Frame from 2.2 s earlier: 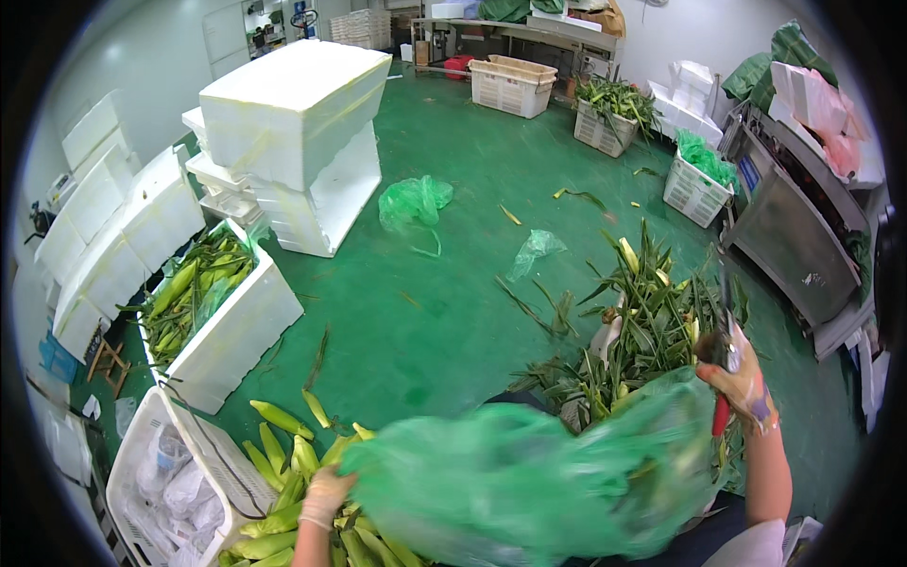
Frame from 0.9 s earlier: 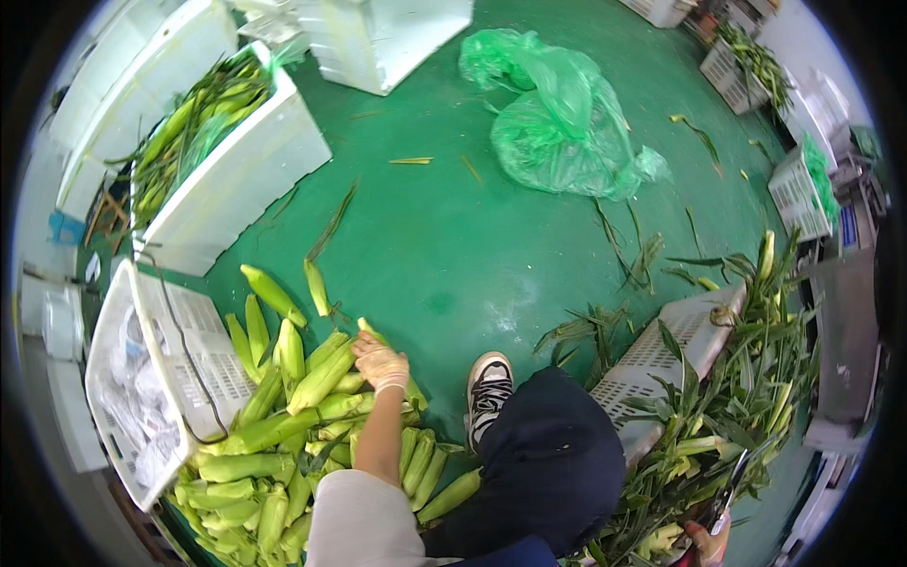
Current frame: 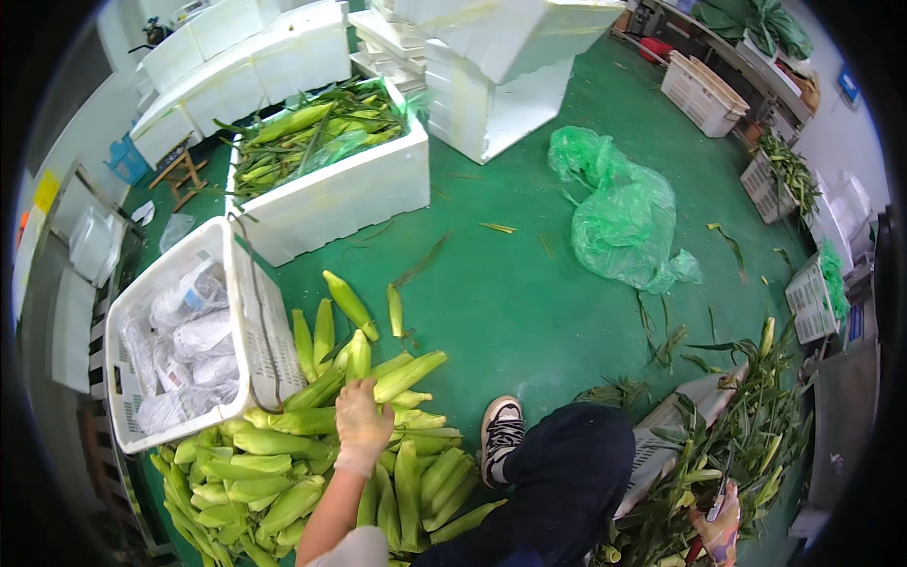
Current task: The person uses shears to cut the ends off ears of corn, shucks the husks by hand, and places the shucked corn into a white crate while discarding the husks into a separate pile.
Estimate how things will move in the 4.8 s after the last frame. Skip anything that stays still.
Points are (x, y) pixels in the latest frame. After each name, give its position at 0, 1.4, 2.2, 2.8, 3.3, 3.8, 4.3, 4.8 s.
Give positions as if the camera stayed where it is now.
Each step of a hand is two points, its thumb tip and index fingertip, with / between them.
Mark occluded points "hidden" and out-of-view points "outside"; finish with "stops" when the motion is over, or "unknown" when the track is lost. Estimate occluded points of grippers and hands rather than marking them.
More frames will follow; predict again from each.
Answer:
red-handled pruning shears: (716, 507) (693, 514) (730, 383) (483, 267) (581, 198) (474, 208) (392, 317) (310, 473)
left hand: (384, 408)/(371, 386) (658, 504)/(684, 471) (349, 245)/(336, 233) (240, 334)/(212, 318) (260, 355)/(240, 348) (234, 382)/(215, 375) (239, 386)/(218, 379) (229, 356)/(206, 346)
right hand: (694, 515)/(714, 484) (675, 520)/(688, 523) (708, 397)/(744, 357) (481, 297)/(490, 257) (589, 244)/(600, 185) (477, 222)/(488, 206) (402, 319)/(401, 304) (339, 473)/(328, 450)

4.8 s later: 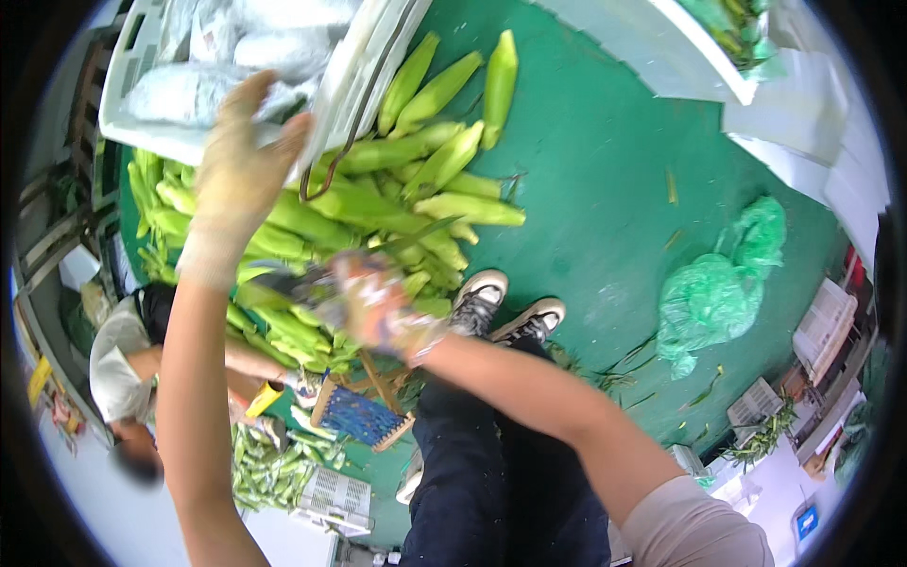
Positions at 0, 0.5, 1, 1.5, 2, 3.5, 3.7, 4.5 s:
red-handled pruning shears: (312, 288) (714, 126) (695, 62) (685, 119) (659, 193) (532, 378) (534, 370) (594, 364)
white foam box of unshucked corn: (680, 35) (680, 35) outside (703, 40) (732, 95) (606, 229) (622, 235) (624, 313)
left hand: (290, 119)/(260, 80) (572, 151)/(582, 108) outside outside (619, 102)/(640, 77) (458, 354)/(465, 349) (468, 350)/(479, 343) (480, 330)/(490, 319)
right hand: (342, 304)/(347, 273) (714, 146)/(729, 129) (697, 76)/(714, 73) (693, 141)/(705, 133) (657, 212)/(676, 208) (545, 387)/(551, 377) (544, 378)/(551, 371) (592, 390)/(604, 373)

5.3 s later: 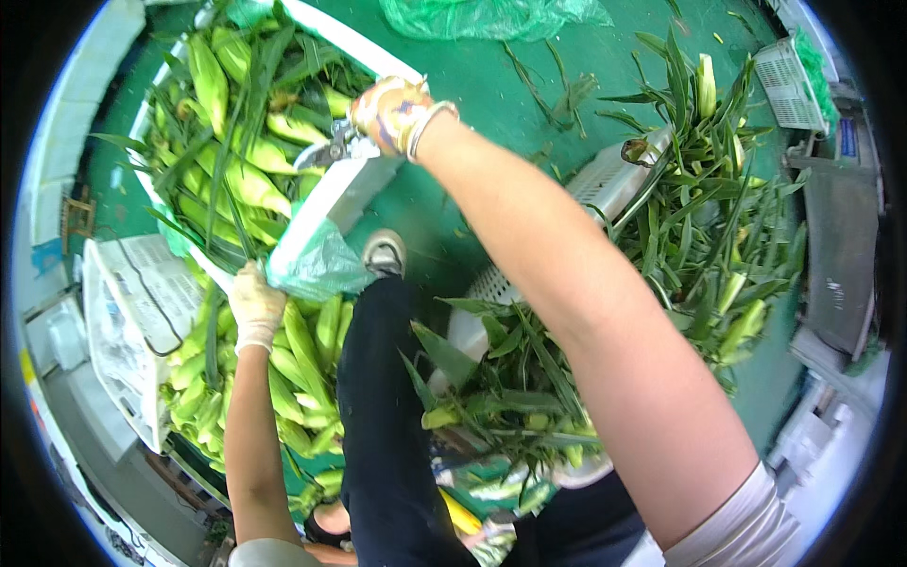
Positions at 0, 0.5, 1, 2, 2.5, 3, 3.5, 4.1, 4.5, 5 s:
red-handled pruning shears: (337, 147) (374, 212) (687, 196) (509, 447) (521, 485) (610, 397) outside (352, 19) (390, 17) (387, 27)
white foam box of unshucked corn: (262, 149) (291, 151) (295, 144) (240, 174) (240, 174) (240, 174) (306, 140) (272, 146) (277, 131) (286, 136)
long green ear of corn: (207, 82) (207, 82) (207, 82) (238, 77) (326, 154) (629, 344) hidden hidden hidden hidden
left hand: (267, 285)/(261, 271) (294, 319)/(287, 304) (289, 309)/(272, 298) (249, 75)/(250, 82) (349, 309)/(338, 223) (217, 90)/(196, 73) (174, 176)/(149, 192) (164, 141)/(159, 149) (166, 106)/(160, 121) (166, 102)/(159, 114)
right hand: (384, 133)/(370, 124) (421, 211)/(416, 192) (658, 260)/(692, 218) (493, 452)/(523, 447) (471, 487)/(531, 453) (586, 392)/(634, 381) (354, 19)/outside (366, 42)/(391, 25) (383, 42)/(419, 32) (379, 54)/(415, 42)

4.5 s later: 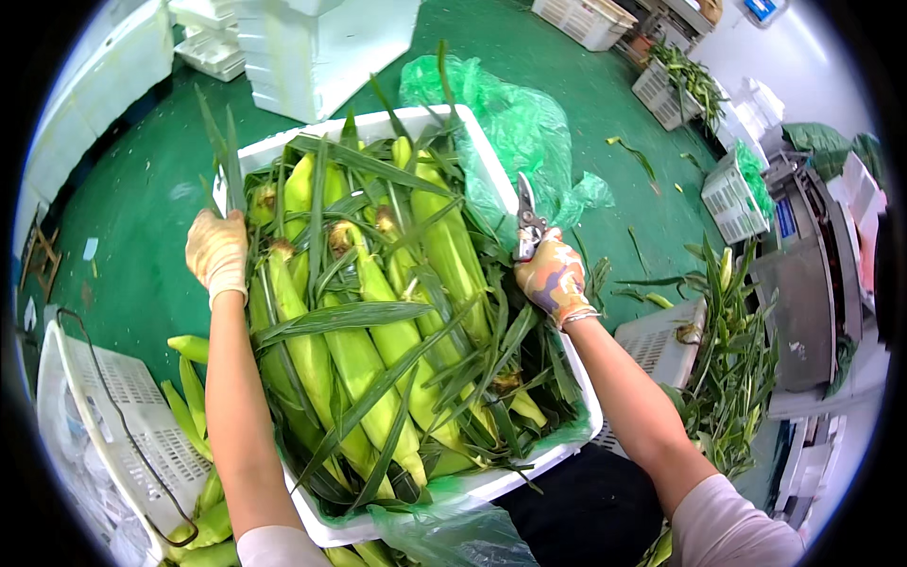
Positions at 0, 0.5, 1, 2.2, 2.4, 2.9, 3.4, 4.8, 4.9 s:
red-handled pruning shears: (529, 227) (527, 238) (457, 106) (502, 132) (570, 193) (581, 411) (549, 448) (774, 306) (804, 399)
white foam box of unshucked corn: (397, 319) (405, 327) (410, 318) (402, 323) (400, 340) (395, 334) (383, 349) (387, 313) (389, 304)
left hand: (232, 213)/(214, 227) (230, 207)/(211, 216) (427, 492)/(422, 489) (354, 483)/(331, 473) (349, 489)/(315, 486) (352, 467)/(298, 496) (255, 426)/(222, 420) (197, 350)/(185, 332) (217, 368)/(202, 345)
right hand: (522, 253)/(550, 250) (518, 265)/(548, 260) (473, 132)/(483, 113) (518, 148)/(517, 131) (563, 230)/(572, 199) (559, 446)/(576, 421) (532, 478)/(539, 453) (751, 338)/(757, 330) (779, 424)/(789, 410)

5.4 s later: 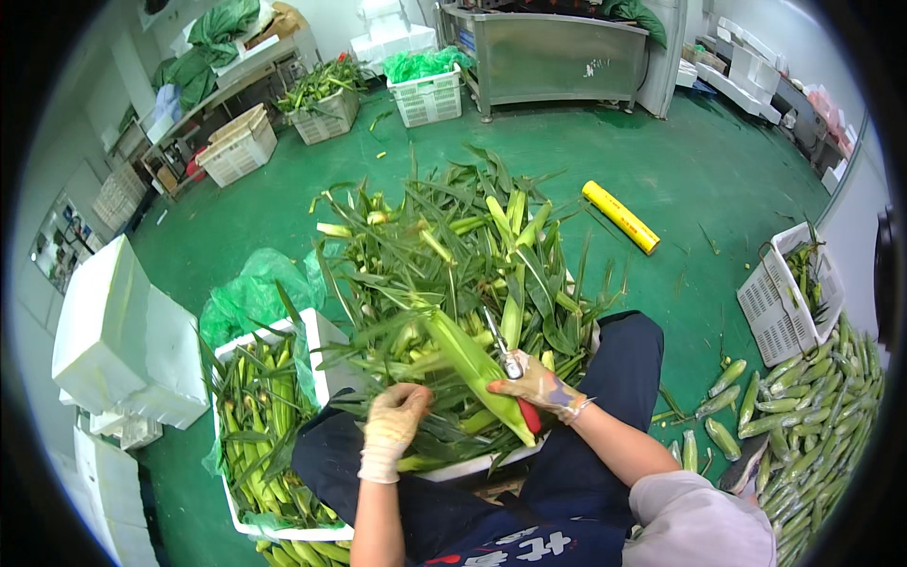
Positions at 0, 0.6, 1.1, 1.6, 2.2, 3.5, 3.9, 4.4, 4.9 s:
red-handled pruning shears: (507, 360) (488, 432) (514, 404) (486, 401) (526, 385) (437, 401) (526, 272) (477, 383) (385, 419)
long green ear of corn: (475, 371) (392, 367) (382, 376) (417, 354) (422, 400) (405, 477) hidden hidden hidden
long green ear of corn: (283, 408) (283, 408) (283, 408) (283, 408) (283, 408) (283, 408) (283, 408) (282, 400) (324, 436)
left hand: (416, 392)/(417, 391) (310, 366)/(320, 359) (316, 362)/(330, 351) (434, 386)/(393, 341) (424, 403)/(426, 368) (339, 474)/(364, 454) outside (297, 422)/(284, 419) (338, 496)/(305, 457)
right hand: (489, 390)/(500, 369) (469, 457)/(492, 417) (485, 424)/(497, 411) (469, 432)/(471, 388) (504, 425)/(508, 401) (427, 413)/(426, 380) (518, 294)/(532, 245) (470, 424)/(473, 364) (390, 460)/(376, 390)

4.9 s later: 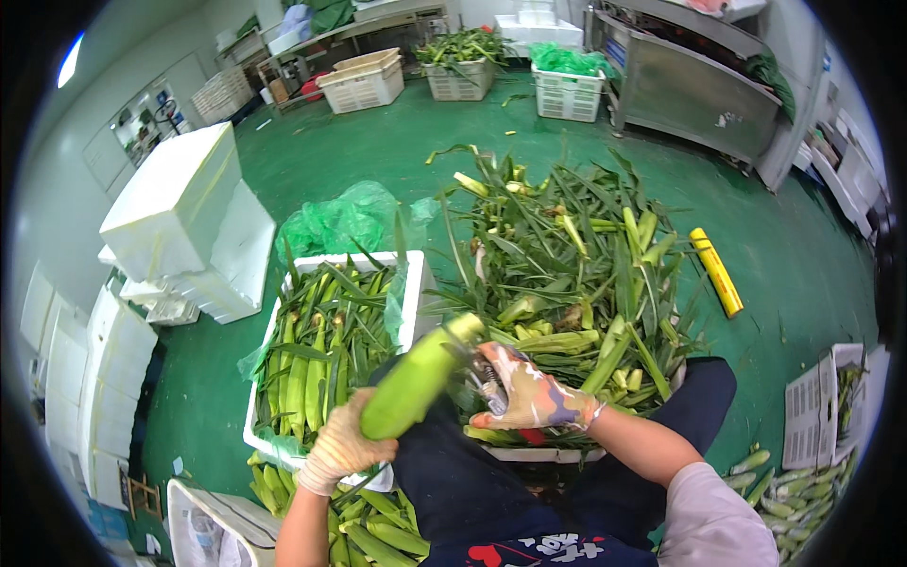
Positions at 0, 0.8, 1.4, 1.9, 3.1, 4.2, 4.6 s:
red-handled pruning shears: (486, 383) (607, 386) (570, 412) (633, 311) (571, 311) (566, 395) (536, 368)
long green ear of corn: (415, 380) (456, 371) (555, 353) (486, 344) (540, 428) hidden hidden
strip of green corn husk: hidden hidden hidden (598, 293) (619, 290) stops
left hand: (400, 446)/(380, 395) (428, 406)/(441, 363) (554, 360)/(546, 345) (500, 354)/(491, 339) (543, 424)/(542, 404) (389, 538)/(362, 523) (320, 468)/(317, 466)
right hand: (477, 425)/(485, 350) (577, 411)/(596, 373) (554, 429)/(577, 393) (625, 322)/(639, 316) (545, 341)/(543, 331) (543, 423)/(559, 384) (541, 383)/(556, 358)

